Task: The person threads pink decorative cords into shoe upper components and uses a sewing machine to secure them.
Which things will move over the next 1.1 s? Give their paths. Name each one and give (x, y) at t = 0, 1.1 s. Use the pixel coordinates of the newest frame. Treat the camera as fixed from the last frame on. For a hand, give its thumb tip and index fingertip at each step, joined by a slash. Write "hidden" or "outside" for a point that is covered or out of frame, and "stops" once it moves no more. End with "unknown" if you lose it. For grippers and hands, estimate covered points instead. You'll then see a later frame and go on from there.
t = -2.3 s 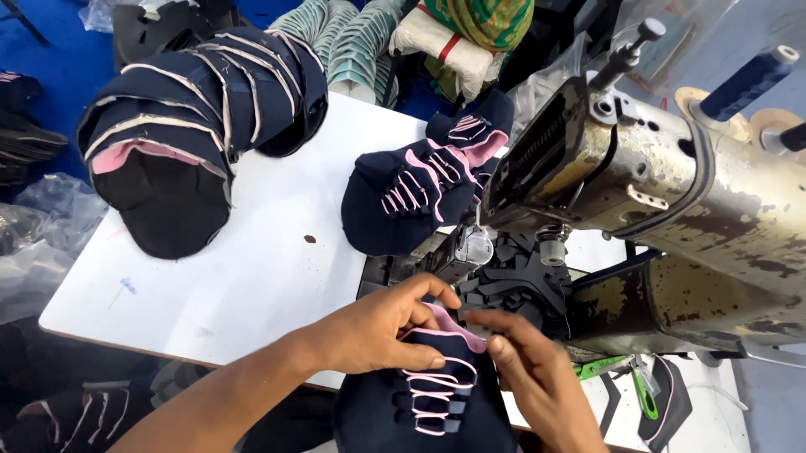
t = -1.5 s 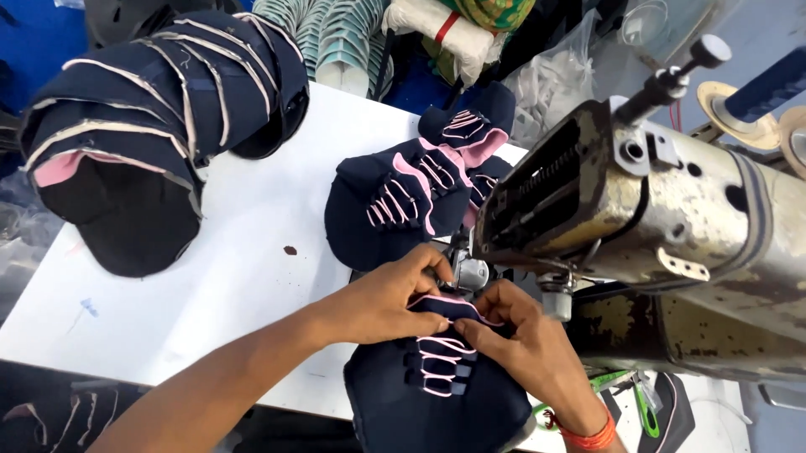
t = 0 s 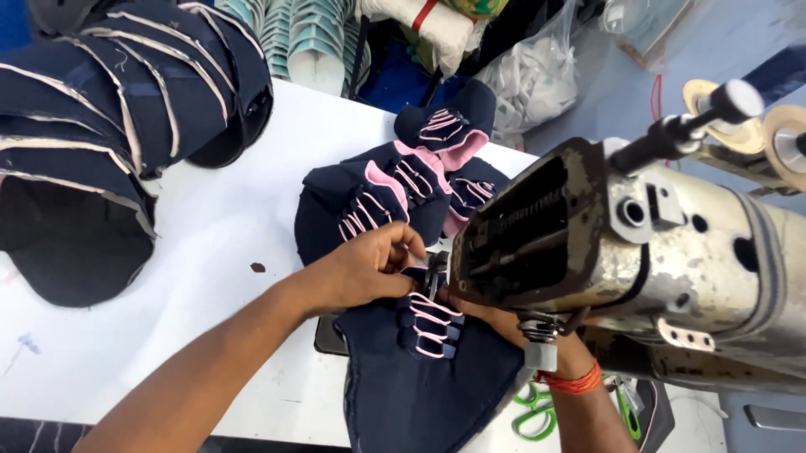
left hand: (413, 291)/(422, 261) (419, 325)/(424, 281)

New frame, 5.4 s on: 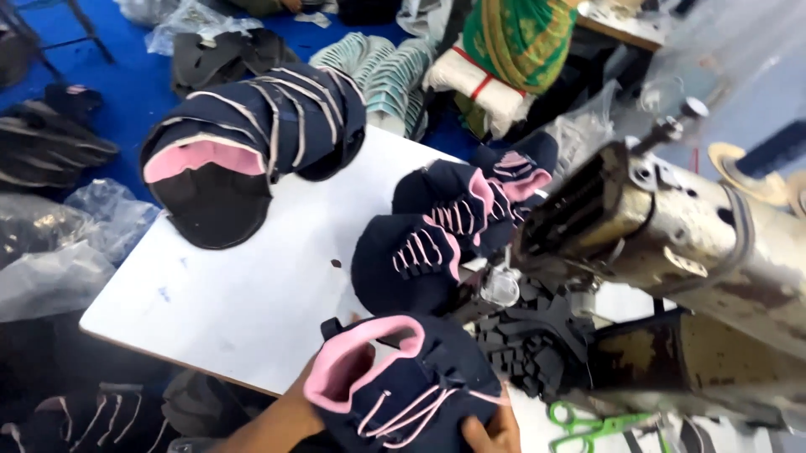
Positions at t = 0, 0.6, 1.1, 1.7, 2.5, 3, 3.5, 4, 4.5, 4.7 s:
navy shoe upper with pink lining: (403, 384) (430, 406) (438, 403) (435, 396) (439, 370) (465, 407) (468, 385) (463, 380) (460, 367) (459, 365)
pink decorative cord: (409, 413) (433, 396) (449, 400) (456, 395) (446, 405) (441, 411) (447, 394) (448, 384) (448, 378) (450, 375)
left hand: (329, 318)/(356, 319) (397, 444)/(420, 371) outside/(448, 414) (429, 446)/(451, 406) (419, 401)/(430, 377) (448, 433)/(440, 411) (444, 390)/(424, 382) (448, 383)/(428, 371) (457, 381)/(434, 377) (454, 383)/(433, 378)
right hand: (463, 436)/(483, 394) (480, 401)/(494, 371) (484, 398)/(499, 373) (483, 393)/(489, 375) unknown

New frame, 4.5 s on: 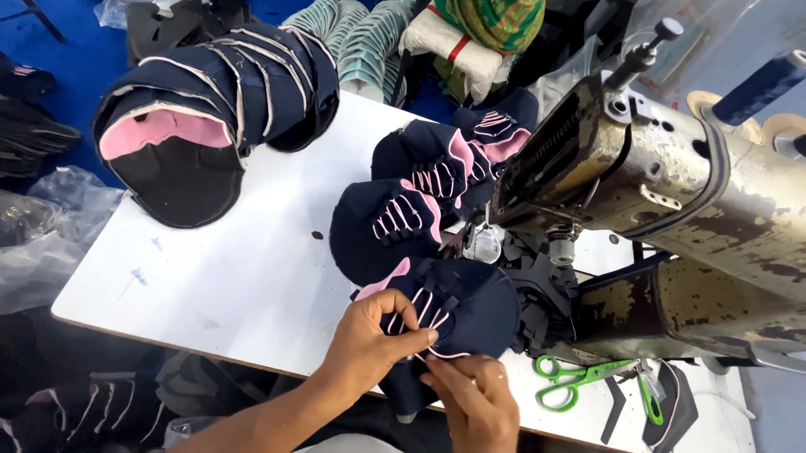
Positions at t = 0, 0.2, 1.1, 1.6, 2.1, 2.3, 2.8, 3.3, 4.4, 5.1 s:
navy shoe upper with pink lining: (438, 325) (437, 324) (414, 349) (415, 344) (415, 341) (422, 353) (446, 346) (446, 335) (441, 321) (436, 312)
pink decorative cord: (428, 337) (430, 334) (438, 375) (437, 365) (443, 374) (458, 367) (426, 358) (436, 338) (442, 334) (443, 326)
left hand: (435, 338)/(412, 336) (433, 340)/(412, 337) (418, 380)/(406, 372) (422, 375)/(408, 369) (411, 393)/(418, 388) (417, 400)/(413, 392) (418, 368)/(423, 341) (427, 327)/(409, 326) (435, 319)/(417, 323) (435, 317)/(424, 319)
right hand: (432, 375)/(436, 358) (419, 370)/(427, 354) (493, 363)/(498, 349) (470, 352)/(478, 344) (462, 350)/(468, 337) (517, 335)/(511, 327) (397, 431)/(404, 426) (455, 378)/(454, 359) (437, 378)/(436, 360) (413, 371)/(423, 352)

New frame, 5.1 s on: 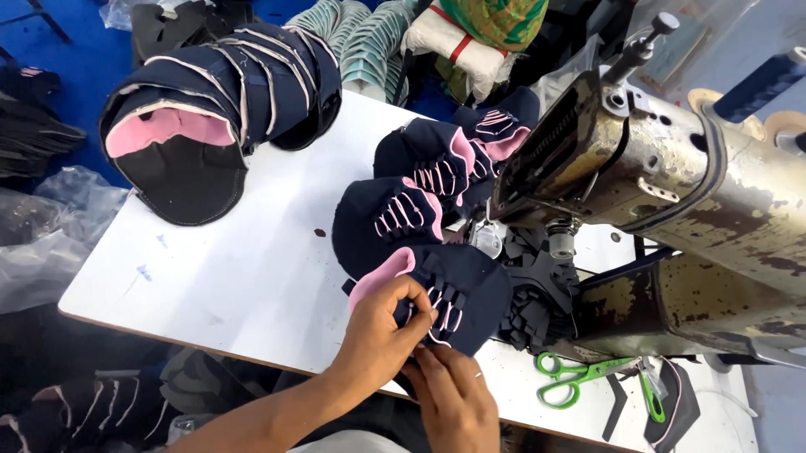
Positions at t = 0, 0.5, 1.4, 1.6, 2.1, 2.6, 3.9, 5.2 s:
navy shoe upper with pink lining: (433, 308) (435, 361) (413, 325) (412, 326) (411, 326) (407, 322) (409, 387) (413, 393)
pink decorative cord: (441, 322) (452, 358) (430, 336) (431, 337) (431, 342) (429, 330) (421, 381) (429, 385)
left hand: (432, 313)/(422, 315) (418, 364)/(437, 348) (416, 343)/(398, 319) (419, 345)/(406, 325) (416, 355)/(410, 327) (410, 349)/(408, 325) (437, 350)/(438, 332) (436, 345)/(455, 340)
right hand: (411, 367)/(421, 347) (540, 316)/(520, 323) (449, 322)/(454, 306) (450, 322)/(453, 304) (447, 323)/(457, 303) (435, 331)/(444, 314) (449, 367)/(446, 354) (450, 368)/(466, 346)

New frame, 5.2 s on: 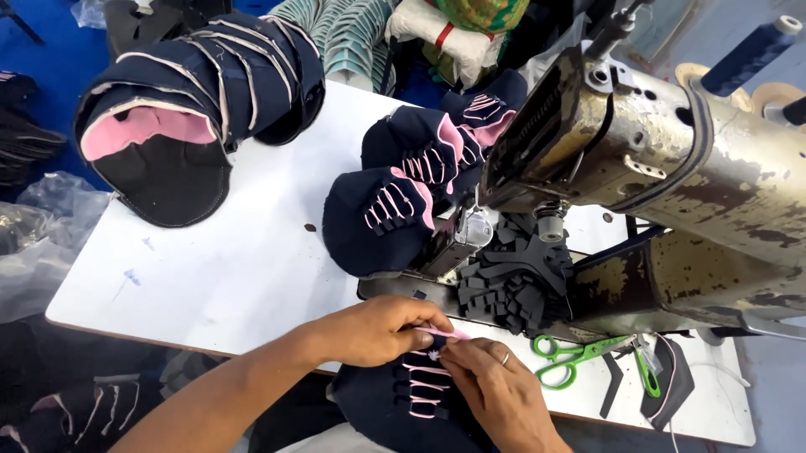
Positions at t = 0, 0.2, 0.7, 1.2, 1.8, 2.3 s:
navy shoe upper with pink lining: (409, 390) (410, 391) (414, 377) (439, 362) (444, 308) (447, 288)
pink decorative cord: (426, 381) (427, 382) (427, 379) (442, 344) (445, 285) (448, 260)
left hand: (432, 341)/(450, 335) (432, 348)/(449, 334) (434, 354)/(447, 315) (447, 313)/(451, 271) (433, 251)/(443, 223) (434, 221)/(440, 200)
right hand: (447, 363)/(461, 341) (446, 362)/(460, 340) (449, 355)/(461, 324) (463, 318)/(471, 309) (464, 264)/(477, 248) (464, 245)/(469, 234)

